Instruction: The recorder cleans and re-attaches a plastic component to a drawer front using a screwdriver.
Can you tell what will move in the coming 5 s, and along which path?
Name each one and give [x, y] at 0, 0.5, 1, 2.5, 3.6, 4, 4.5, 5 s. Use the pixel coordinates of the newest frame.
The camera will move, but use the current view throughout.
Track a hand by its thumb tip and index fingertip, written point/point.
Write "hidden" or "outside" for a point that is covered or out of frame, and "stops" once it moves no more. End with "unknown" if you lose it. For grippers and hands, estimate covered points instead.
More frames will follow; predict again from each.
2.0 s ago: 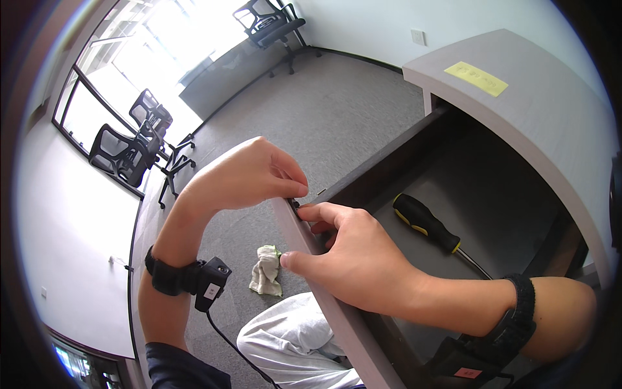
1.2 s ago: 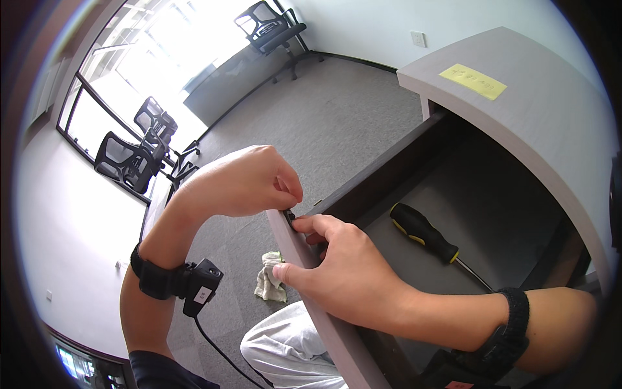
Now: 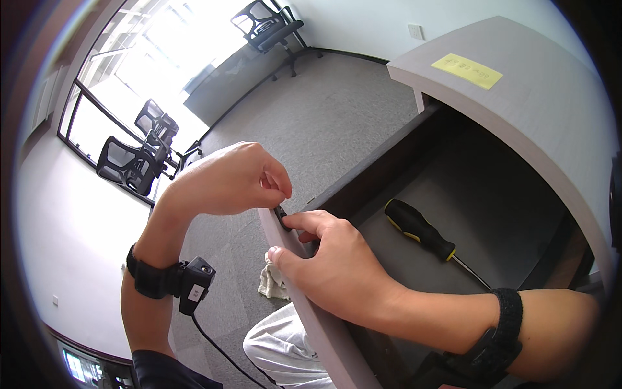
left hand: [279, 199]/[282, 197] [279, 203]/[282, 203] [281, 207]/[282, 209] [271, 212]/[282, 207] [258, 204]/[267, 200] [255, 198]/[262, 198] [254, 202]/[263, 198] [247, 183]/[260, 195]
right hand: [275, 251]/[294, 221] [273, 252]/[292, 222] [273, 249]/[292, 221] [289, 200]/[298, 194] [280, 207]/[287, 198] [277, 209]/[285, 200] [281, 210]/[287, 201] [282, 208]/[287, 200]

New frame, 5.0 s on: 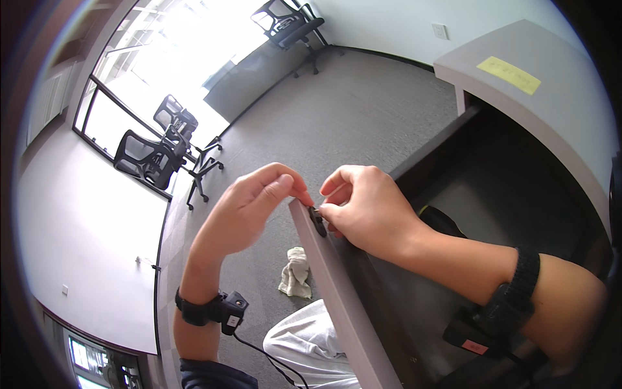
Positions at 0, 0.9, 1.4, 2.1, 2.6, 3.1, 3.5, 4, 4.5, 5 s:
small brass screw: [317, 209] [325, 207] [329, 202] [323, 207] [314, 204] stops
left hand: [292, 176]/[303, 190] [305, 220]/[312, 189] [318, 231]/[312, 194] [308, 241]/[294, 191] [303, 234]/[291, 191] [295, 230]/[291, 192] [297, 230]/[293, 192] [300, 232]/[294, 193] stops
right hand: [327, 205]/[331, 196] [334, 193]/[339, 199] [336, 205]/[340, 193] [331, 209]/[325, 205] [320, 203]/[321, 200] [319, 199]/[324, 195] [323, 197]/[329, 188] [318, 197]/[328, 191] stops

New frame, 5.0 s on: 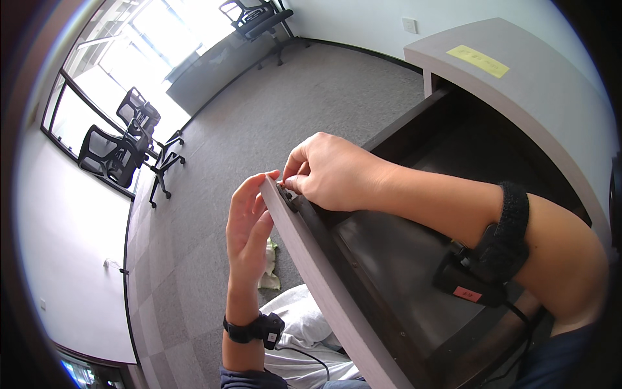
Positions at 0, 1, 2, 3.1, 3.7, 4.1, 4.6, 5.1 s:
left hand: [272, 213]/[261, 173] [278, 216]/[264, 171] [307, 198]/[324, 161] [311, 195]/[328, 165] [316, 195]/[319, 187] [341, 233]/[341, 231] [349, 241]/[349, 240] [222, 170]/[220, 172]
right hand: [286, 180]/[295, 183] [295, 178]/[297, 181] [326, 162]/[331, 173] [322, 216]/[336, 175] [320, 218]/[335, 170] [323, 225]/[343, 174] [316, 234]/[316, 195] [295, 203]/[308, 203]

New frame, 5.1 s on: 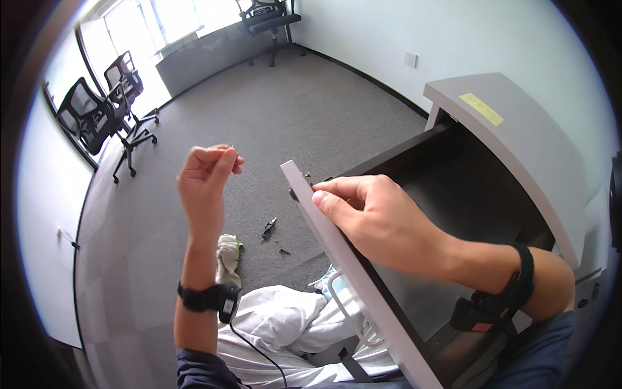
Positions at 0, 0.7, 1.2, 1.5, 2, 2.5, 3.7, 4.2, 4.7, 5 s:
small brass screw: [232, 147] [327, 159] [329, 165] [331, 168] [335, 205] [320, 196] hidden [320, 195] hidden hidden
left hand: [227, 156]/[224, 158] [298, 156]/[289, 160] [284, 159]/[280, 160] [290, 168]/[283, 168] [294, 161]/[297, 173] [268, 142]/[278, 154] [267, 139]/[280, 149] [269, 145]/[284, 154] [275, 145]/[290, 145] [274, 152]/[290, 150]
right hand: [318, 202]/[318, 205] [310, 174]/[307, 193] [305, 174]/[300, 181] [317, 175]/[306, 183] [323, 196]/[310, 202] [308, 193]/[301, 202] [305, 190]/[305, 200] [313, 196]/[307, 197] stops

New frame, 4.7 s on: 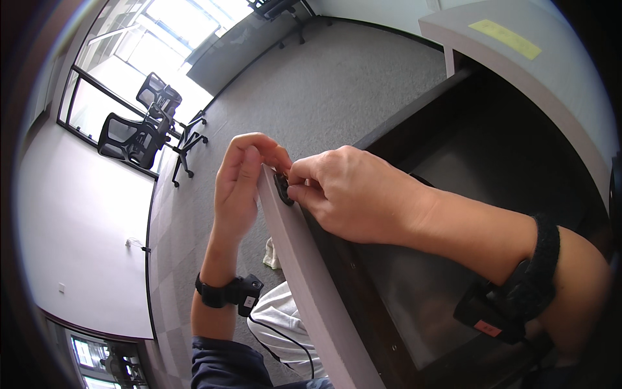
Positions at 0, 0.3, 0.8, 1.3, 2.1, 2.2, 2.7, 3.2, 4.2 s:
black and yellow screwdriver: [425, 189] [425, 189] [425, 189] [425, 189] [456, 233] [455, 234] [434, 239] stops
left hand: [251, 149]/[271, 142] [257, 153]/[276, 145] [262, 155]/[287, 151] [258, 157]/[278, 161] [256, 159]/[277, 166] [254, 159]/[275, 167] [251, 157]/[274, 166] [262, 158]/[281, 165] [279, 151]/[301, 161]
right hand: [298, 189]/[305, 190] [299, 187]/[310, 187] [300, 184]/[316, 196] [358, 144]/[390, 140] [409, 222]/[445, 200] [407, 219]/[441, 200] [346, 164]/[366, 148] [313, 153]/[315, 147] unknown

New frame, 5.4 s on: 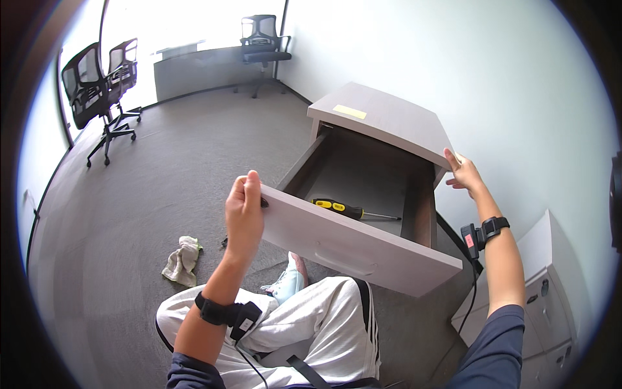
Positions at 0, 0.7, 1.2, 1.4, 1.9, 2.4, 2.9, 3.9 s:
black and yellow screwdriver: [349, 211] [349, 211] [349, 211] [373, 202] [417, 185] [364, 216] [314, 242] [336, 289]
grey drawer cabinet: [378, 136] [334, 126] [332, 139] stops
left hand: [253, 174]/[264, 189] [396, 252]/[391, 214] [406, 219]/[414, 206] [408, 184]/[410, 179] [412, 186]/[429, 183] [417, 163]/[419, 156] [315, 227]/[307, 226] [308, 280]/[311, 284]
right hand: [445, 151]/[454, 157] [413, 240]/[418, 205] [474, 204]/[452, 212] [484, 208]/[457, 193] [487, 218]/[473, 187] [482, 216]/[471, 190] [435, 211]/[454, 187] [452, 209]/[458, 191]

